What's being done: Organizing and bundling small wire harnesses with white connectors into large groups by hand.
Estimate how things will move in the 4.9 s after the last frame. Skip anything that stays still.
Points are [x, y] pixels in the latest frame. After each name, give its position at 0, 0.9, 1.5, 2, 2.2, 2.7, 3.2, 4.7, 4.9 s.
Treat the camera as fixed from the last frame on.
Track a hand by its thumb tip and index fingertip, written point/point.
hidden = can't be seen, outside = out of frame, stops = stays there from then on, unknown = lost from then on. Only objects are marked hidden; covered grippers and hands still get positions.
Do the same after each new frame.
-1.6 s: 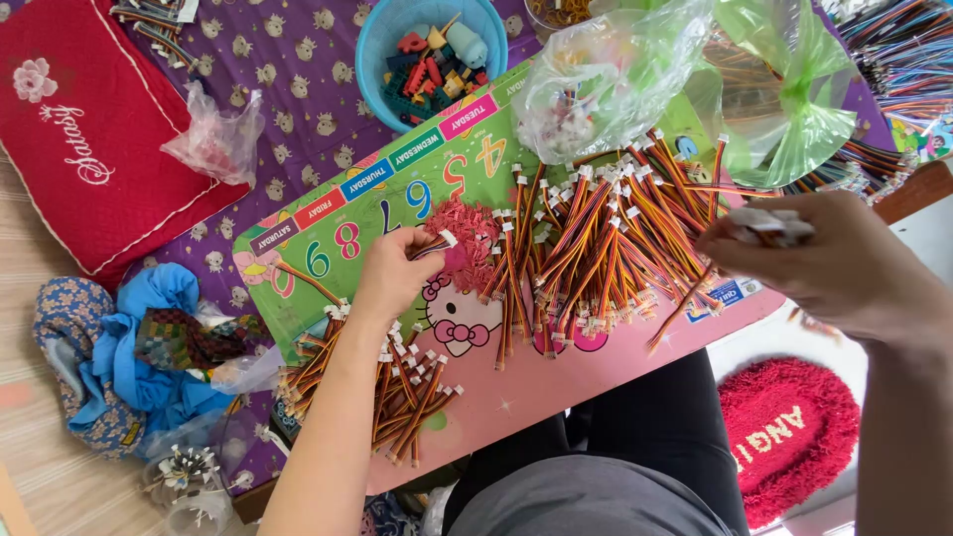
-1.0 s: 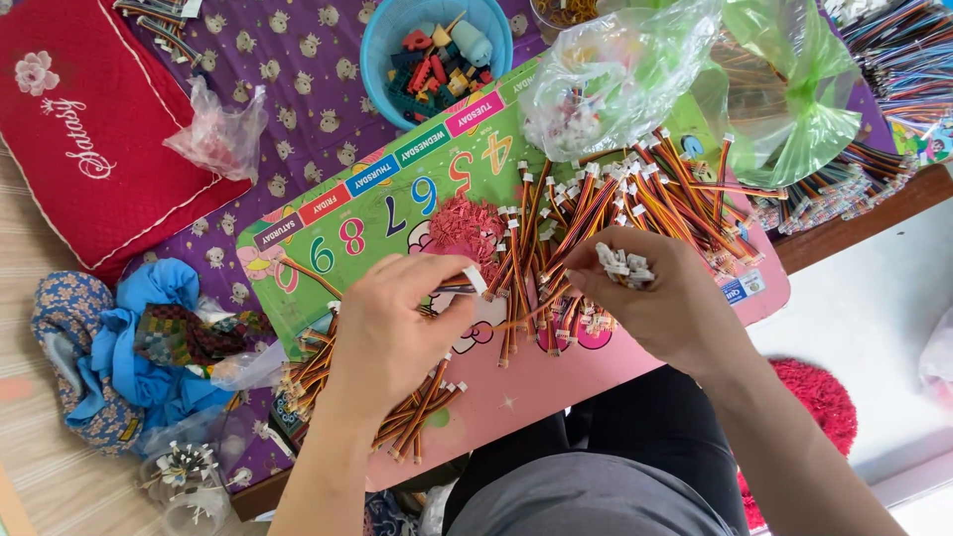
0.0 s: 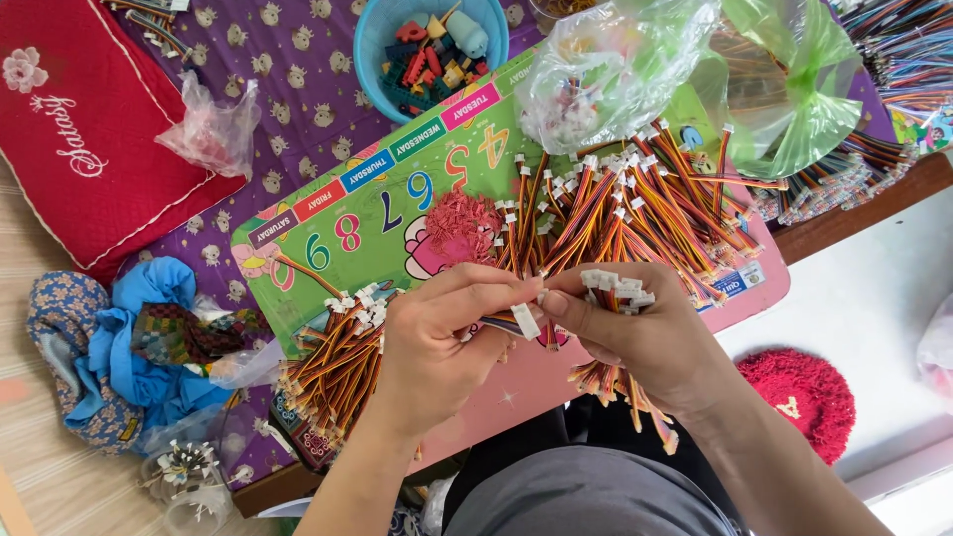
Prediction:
bundle of orange wire harnesses with white connectors: [615, 328] [618, 341] [629, 183] [675, 233] [654, 265] [587, 329] [600, 316] [630, 302] [660, 249]
short multicolored wire harness with wide white connector: [511, 322] [533, 316] [446, 252] [449, 238] [436, 233] [500, 308] [493, 298] [476, 267] [464, 227]
left hand: [499, 323]/[537, 286] [559, 332]/[549, 290] [448, 263]/[448, 258] [456, 248]/[446, 255] [463, 247]/[452, 239] [512, 298]/[526, 279] [495, 307]/[513, 280] [518, 292]/[505, 254] [488, 234]/[487, 223]
right hand: [544, 300]/[533, 308] [564, 294]/[542, 297] [597, 171]/[617, 153] [639, 230]/[635, 235] [587, 269]/[587, 273] [531, 272]/[520, 279] [526, 286]/[523, 259] [591, 242]/[593, 252] [627, 179]/[667, 189]

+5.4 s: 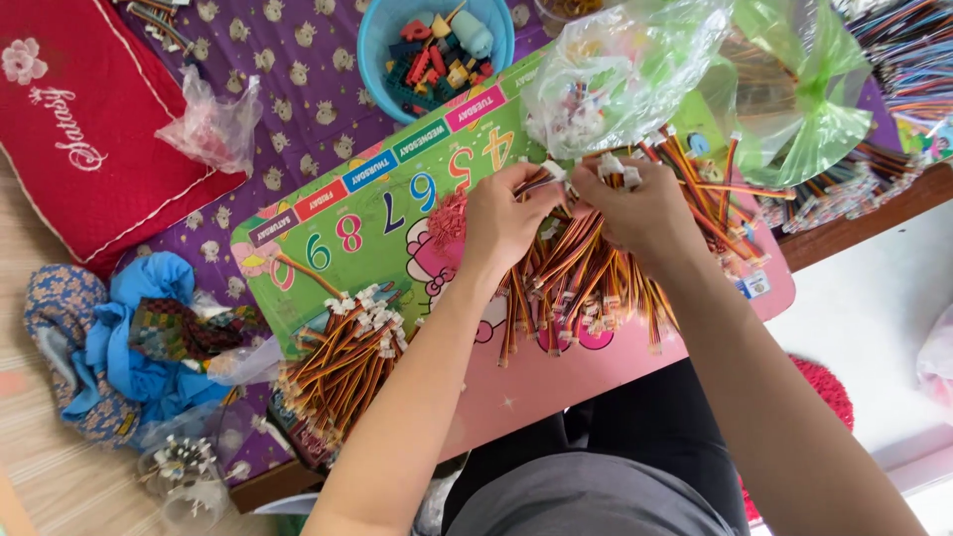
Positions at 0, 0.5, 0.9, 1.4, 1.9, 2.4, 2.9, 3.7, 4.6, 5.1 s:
bundle of orange wire harnesses with white connectors: [625, 223] [654, 196] [736, 208] [596, 307] [597, 311] [608, 327] [599, 330] [643, 308] [637, 284] [580, 290]
short multicolored wire harness with wide white connector: [542, 176] [453, 252] [442, 247] [483, 267] [480, 292] [499, 319] [499, 328] [512, 263] [496, 255] [490, 298]
left hand: [563, 190]/[557, 185] [455, 266]/[453, 260] [454, 254]/[451, 257] [501, 272]/[512, 260] [506, 299]/[512, 279] [509, 305]/[521, 292] [510, 303]/[525, 299] [539, 285]/[536, 249] [514, 269]/[503, 269] [498, 317]/[512, 297]
right hand: [572, 168]/[576, 175] [609, 198]/[604, 198] [648, 189]/[652, 190] [525, 286]/[521, 286] [525, 295]/[518, 291] [538, 304]/[535, 295] [522, 302]/[518, 304] [589, 255]/[578, 253] [579, 233]/[577, 226] [534, 305]/[533, 306]

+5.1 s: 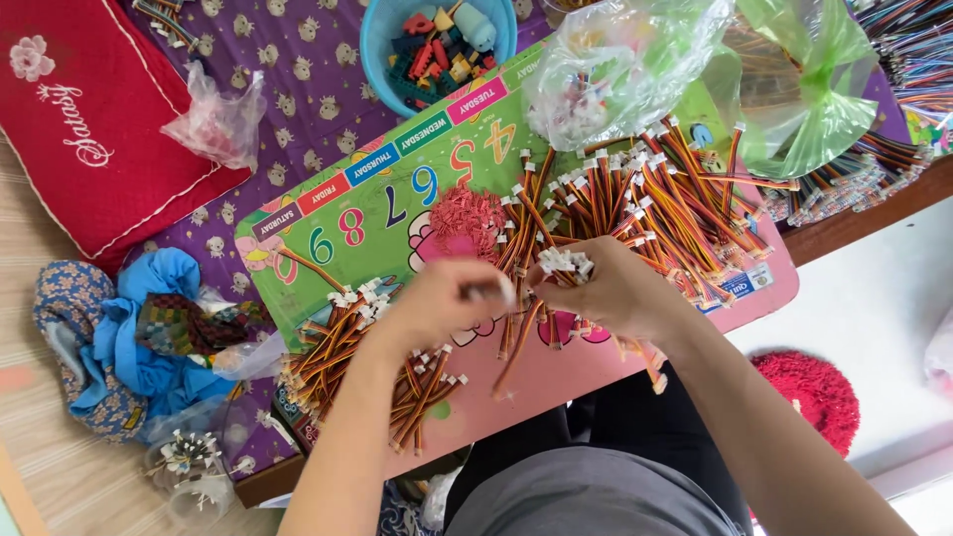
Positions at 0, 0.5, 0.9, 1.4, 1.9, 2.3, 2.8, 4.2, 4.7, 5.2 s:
bundle of orange wire harnesses with white connectors: [581, 283] [590, 292] [586, 306] [575, 320] [591, 309] [595, 325] [613, 318] [690, 227] [665, 267] [597, 307]
short multicolored wire harness with wide white connector: [491, 290] [466, 249] [454, 232] [495, 279] [492, 295] [505, 316] [521, 307] [524, 228] [461, 253] [514, 259]
left hand: [499, 310]/[513, 290] [457, 258]/[456, 253] [454, 251]/[453, 244] [506, 277]/[521, 259] [499, 299]/[509, 280] [509, 296]/[532, 283] [527, 313]/[538, 287] [545, 241]/[558, 223] [451, 255]/[446, 250] [514, 276]/[525, 269]
right hand: [535, 298]/[533, 298] [535, 288]/[532, 298] [524, 280]/[525, 285] [520, 262]/[511, 263] [517, 282]/[515, 259] [525, 283]/[523, 297] [539, 293]/[539, 306] [617, 215]/[633, 223] [596, 263]/[594, 262] [529, 275]/[533, 275]

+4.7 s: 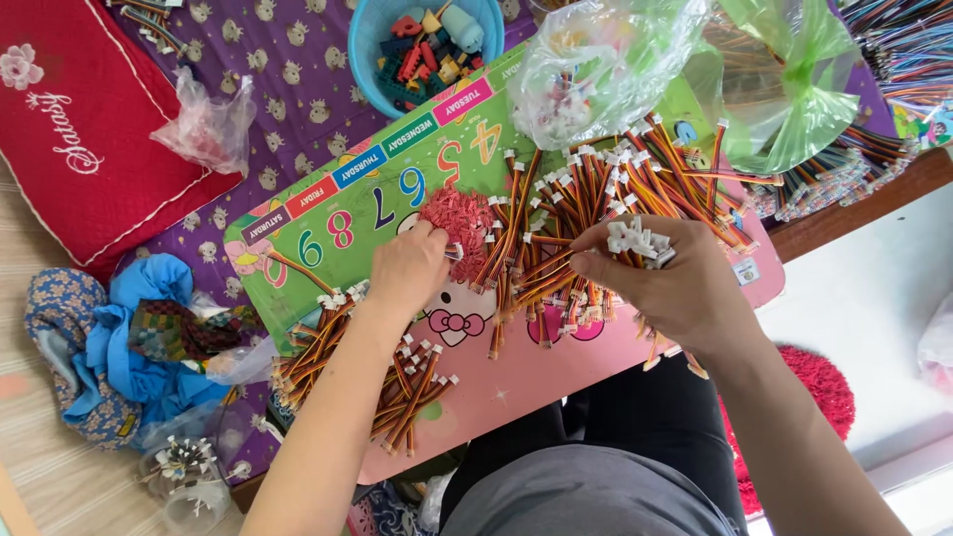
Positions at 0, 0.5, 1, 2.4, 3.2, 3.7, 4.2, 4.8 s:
bundle of orange wire harnesses with white connectors: [645, 261] [579, 301] [575, 313] [588, 322] [571, 329] [577, 332] [569, 314] [614, 284]
short multicolored wire harness with wide white connector: [450, 252] [497, 256] [490, 277] [451, 246] [490, 265] [483, 277] [469, 278] [507, 269]
left hand: [440, 254]/[434, 249] [498, 273]/[508, 266] [499, 282]/[510, 265] [451, 262]/[446, 255] [494, 281]/[502, 265] [503, 290]/[506, 268] [488, 295]/[494, 267] [538, 292]/[537, 279]
right hand: [577, 258]/[576, 257] [512, 271]/[516, 271] [517, 273]/[516, 275] [522, 289]/[521, 289] [508, 268]/[504, 276] [523, 281]/[516, 270] [510, 273]/[509, 244] [559, 244]/[555, 233]

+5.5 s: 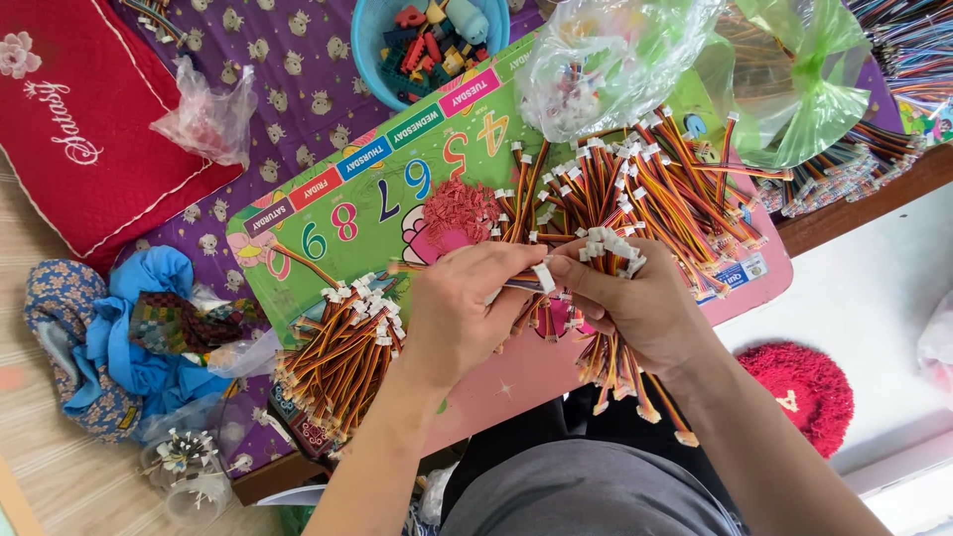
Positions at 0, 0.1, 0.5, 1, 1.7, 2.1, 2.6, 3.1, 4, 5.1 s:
bundle of orange wire harnesses with white connectors: [614, 305] [611, 306] [617, 306] [616, 333] [638, 273] [642, 286] [605, 294] [586, 308] [587, 313] [605, 306]
short multicolored wire harness with wide white connector: [530, 280] [530, 289] [518, 285] [514, 290] [553, 251] [436, 239] [458, 228] [480, 256] [494, 284] [519, 298]
left hand: [532, 277]/[549, 257] [533, 277]/[548, 258] [521, 284]/[537, 255] [552, 284]/[555, 257] [548, 266]/[542, 251] [438, 251]/[438, 247] [461, 245]/[453, 237] [500, 266]/[505, 243] [495, 283]/[513, 262] [524, 302]/[530, 276]
right hand: [551, 264]/[549, 266] [549, 265]/[544, 267] [553, 272]/[551, 274] [557, 282]/[554, 289] [594, 202]/[589, 214] [580, 264]/[574, 248] [542, 269]/[541, 262] [524, 269]/[521, 271] [522, 282]/[521, 278] [529, 292]/[531, 290]

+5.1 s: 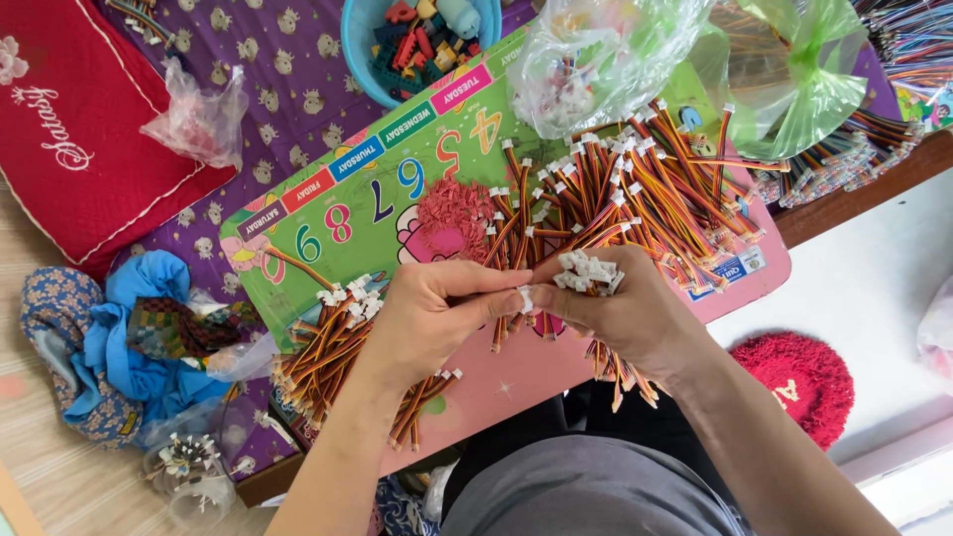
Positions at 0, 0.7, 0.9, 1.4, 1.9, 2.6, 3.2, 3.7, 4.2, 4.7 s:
bundle of orange wire harnesses with white connectors: [603, 305] [689, 274] [678, 270] [627, 305] [574, 311] [546, 289] [550, 297] [572, 301] [575, 302] [588, 294]
short multicolored wire harness with wide white connector: [515, 299] [584, 212] [583, 227] [440, 243] [435, 227] [473, 256] [478, 263] [485, 281] [482, 292] [507, 296]
left hand: [520, 303]/[526, 277] [589, 219]/[588, 206] [578, 230]/[590, 214] [431, 253]/[433, 249] [432, 242]/[440, 232] [473, 272]/[484, 256] [490, 270]/[495, 250] [479, 280]/[497, 264] [516, 314]/[515, 252] [515, 300]/[520, 271]
right hand: [525, 293]/[528, 290] [673, 221]/[695, 199] [634, 204]/[626, 185] [564, 275]/[567, 261] [519, 268]/[518, 267] [485, 274]/[491, 273] [496, 258]/[504, 259] [505, 274]/[507, 270] [511, 270]/[507, 271] [528, 290]/[520, 289]

